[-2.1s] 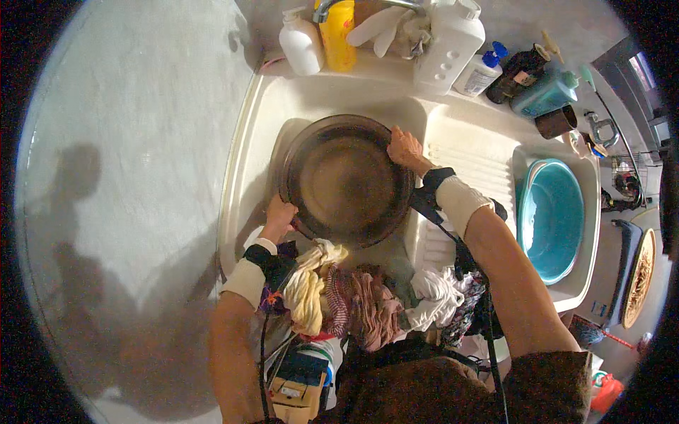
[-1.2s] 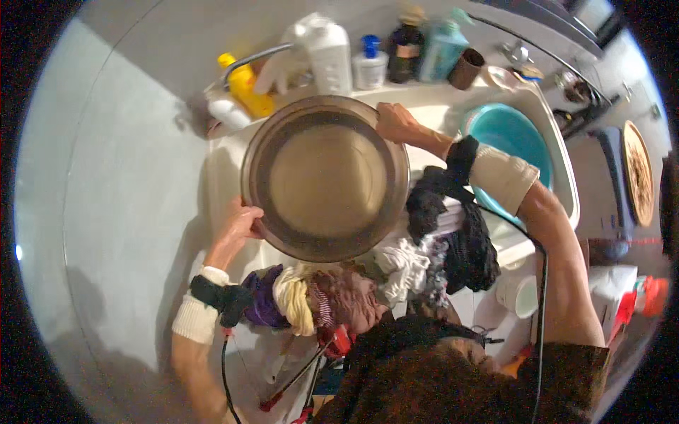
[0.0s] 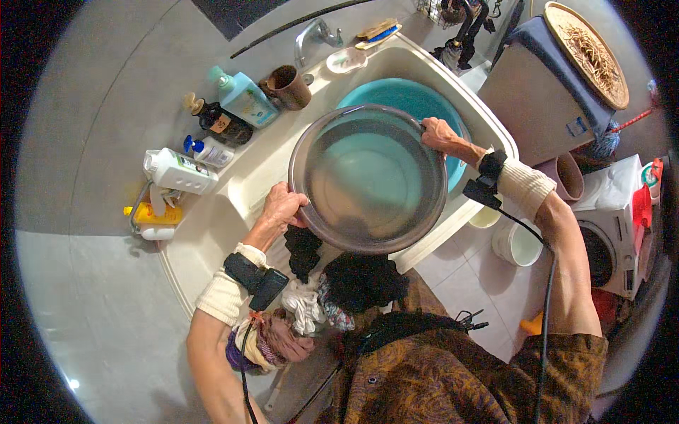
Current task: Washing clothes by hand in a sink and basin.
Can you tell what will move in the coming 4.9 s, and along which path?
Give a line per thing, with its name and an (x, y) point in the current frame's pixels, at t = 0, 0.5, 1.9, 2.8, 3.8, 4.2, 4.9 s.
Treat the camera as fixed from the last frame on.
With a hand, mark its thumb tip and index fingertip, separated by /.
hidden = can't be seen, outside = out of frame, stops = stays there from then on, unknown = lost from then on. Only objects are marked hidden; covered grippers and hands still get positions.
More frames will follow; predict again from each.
translucent brown plastic basin: (367, 178) (367, 181) (361, 185) (311, 206) (229, 278) (245, 270) (234, 272)
left hand: (305, 197)/(303, 193) (311, 198)/(305, 193) (303, 204)/(297, 200) (247, 251)/(247, 248) (220, 315)/(216, 307) (231, 307)/(232, 305) (232, 271)/(232, 267)
right hand: (425, 133)/(424, 131) (418, 140)/(420, 138) (415, 144)/(415, 139) (373, 134)/(376, 129) (230, 226)/(233, 220) (237, 233)/(241, 233) (240, 254)/(240, 253)

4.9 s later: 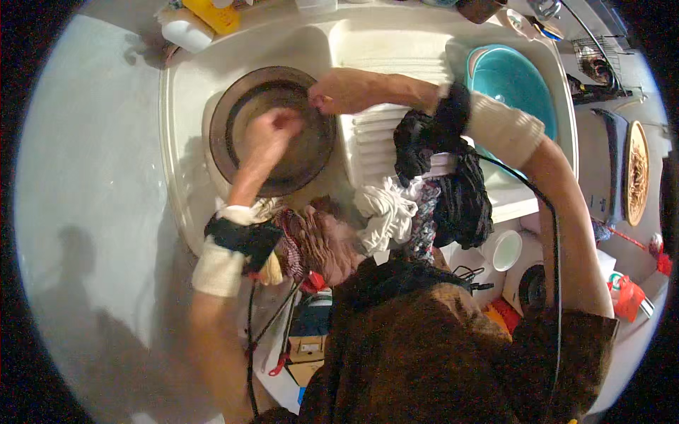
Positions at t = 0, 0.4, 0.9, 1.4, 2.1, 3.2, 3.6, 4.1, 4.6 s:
white garment: (386, 214) (391, 202) (371, 209) (393, 179) (408, 154) (526, 99) (486, 113) (480, 118) (486, 114)
small black garment: (413, 143) (408, 145) (394, 147) (426, 201) (480, 149) stops
left hand: (287, 128)/(282, 123) (389, 214)/(384, 178) (376, 216)/(367, 193) (398, 208)/(380, 160) (381, 226)/(371, 211) (529, 72)/(521, 67) (491, 79)/(476, 74) (471, 97)/(461, 98) (489, 84)/(485, 85)
right hand: (318, 110)/(313, 108) (431, 144)/(402, 124) (416, 148)/(389, 117) (440, 198)/(411, 148) (440, 158)/(425, 152) (561, 104)/(552, 96) (508, 107)/(508, 104) (494, 99)/(492, 97) (490, 94)/(489, 93)

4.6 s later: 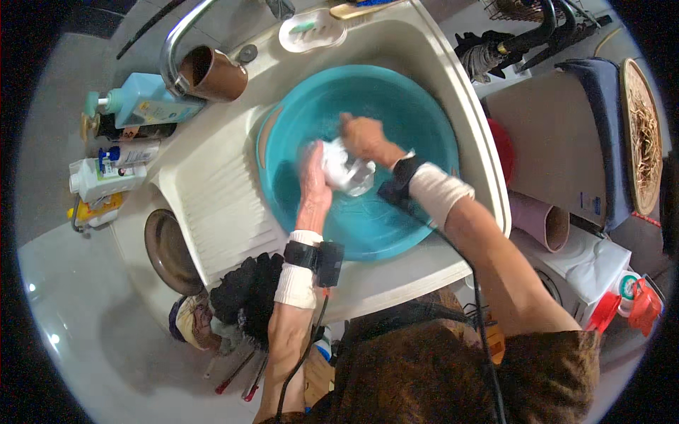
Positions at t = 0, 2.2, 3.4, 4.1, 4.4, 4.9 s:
white garment: (346, 167) (329, 191) (342, 182) (341, 176) (338, 176) (341, 159)
left hand: (312, 145)/(319, 141) (311, 180)/(311, 171) (314, 141)/(331, 141) (294, 155)/(294, 151) (315, 155)/(331, 150) (296, 154)/(300, 153)
right hand: (345, 138)/(349, 133) (282, 187)/(291, 187) (283, 185)/(291, 183) (348, 154)/(350, 153) (285, 185)/(295, 182) (363, 127)/(369, 126)

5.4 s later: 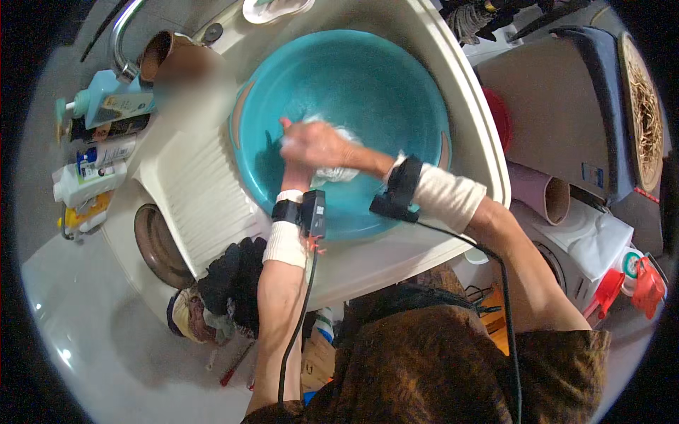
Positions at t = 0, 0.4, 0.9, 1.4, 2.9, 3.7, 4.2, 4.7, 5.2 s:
white garment: (334, 154) (358, 129) (372, 135) (329, 81) (364, 143) (365, 139) (354, 141) (377, 132) (358, 121)
left hand: (313, 136)/(332, 128) (320, 109)/(331, 107) (331, 112)/(330, 113) (279, 66)/(288, 64) (327, 113)/(342, 105) (312, 124)/(321, 110) (316, 143)/(303, 140) (312, 142)/(331, 136) (311, 100)/(301, 92)
right hand: (323, 140)/(328, 136) (355, 97)/(361, 97) (377, 113)/(376, 107) (360, 32)/(360, 23) (333, 102)/(342, 98) (303, 140)/(312, 137) (357, 112)/(355, 100) (310, 149)/(316, 146) (387, 108)/(386, 104)

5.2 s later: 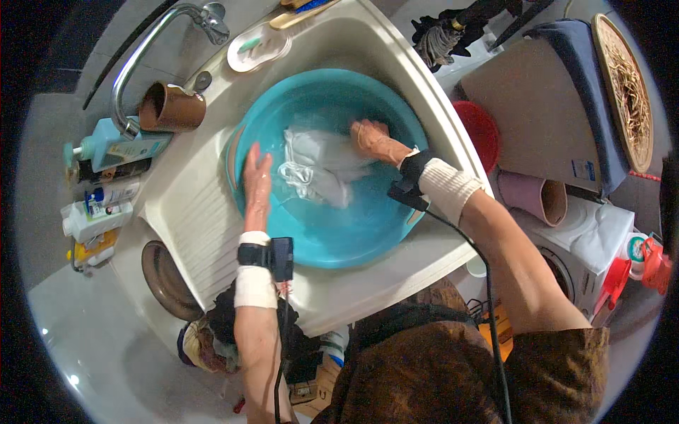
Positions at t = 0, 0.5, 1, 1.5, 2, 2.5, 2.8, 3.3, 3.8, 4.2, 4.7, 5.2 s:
white garment: (320, 164) (342, 180) (326, 164) (332, 175) (265, 153) (344, 181) (332, 189) (321, 198) (336, 178) (315, 187) (330, 185) (337, 184)
left hand: (270, 154)/(261, 147) (290, 153)/(300, 154) (275, 158)/(274, 157) (271, 163)/(295, 153) (219, 164)/(226, 155) (317, 192)/(309, 180) (301, 177)/(298, 177) (283, 164)/(299, 157) (327, 209)/(323, 210) (295, 170)/(291, 170) (297, 180)/(294, 178) (303, 183)/(300, 185)
right hand: (346, 146)/(345, 142) (307, 164)/(308, 162) (340, 136)/(340, 129) (289, 187)/(289, 178) (283, 119)/(294, 104) (353, 161)/(350, 153) (333, 157)/(330, 150) (292, 167)/(298, 162) (306, 143)/(300, 133) (326, 154)/(328, 142) (351, 170)/(347, 165) (333, 132)/(331, 131)

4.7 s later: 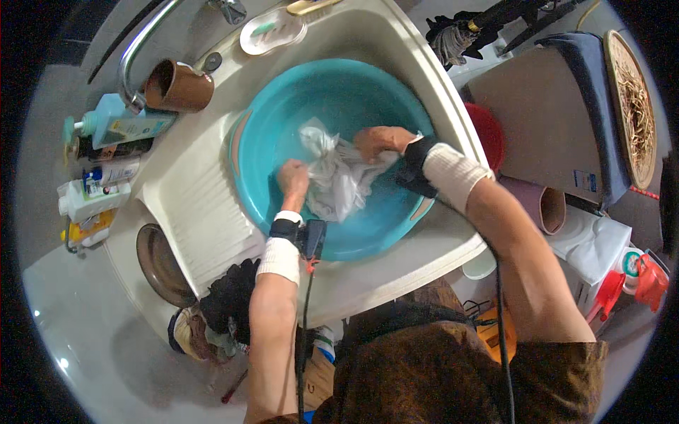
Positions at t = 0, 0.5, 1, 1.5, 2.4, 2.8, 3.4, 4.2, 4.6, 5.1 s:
white garment: (337, 175) (345, 174) (310, 194) (279, 224) (276, 193) (284, 189) (274, 185) (221, 161) (328, 153) (240, 149)
left hand: (304, 167)/(301, 165) (312, 170)/(308, 172) (250, 183)/(258, 180) (178, 206)/(186, 203) (174, 204)/(178, 202) (262, 233)/(269, 233) (228, 250)/(233, 244) (92, 243)/(101, 238) (336, 189)/(334, 190) (145, 202)/(153, 190)
right hand: (360, 161)/(356, 156) (345, 121)/(343, 121) (316, 149)/(309, 142) (325, 135)/(320, 132) (395, 161)/(395, 162) (320, 161)/(319, 154) (314, 82)/(316, 88) outside (373, 173)/(370, 172) outside

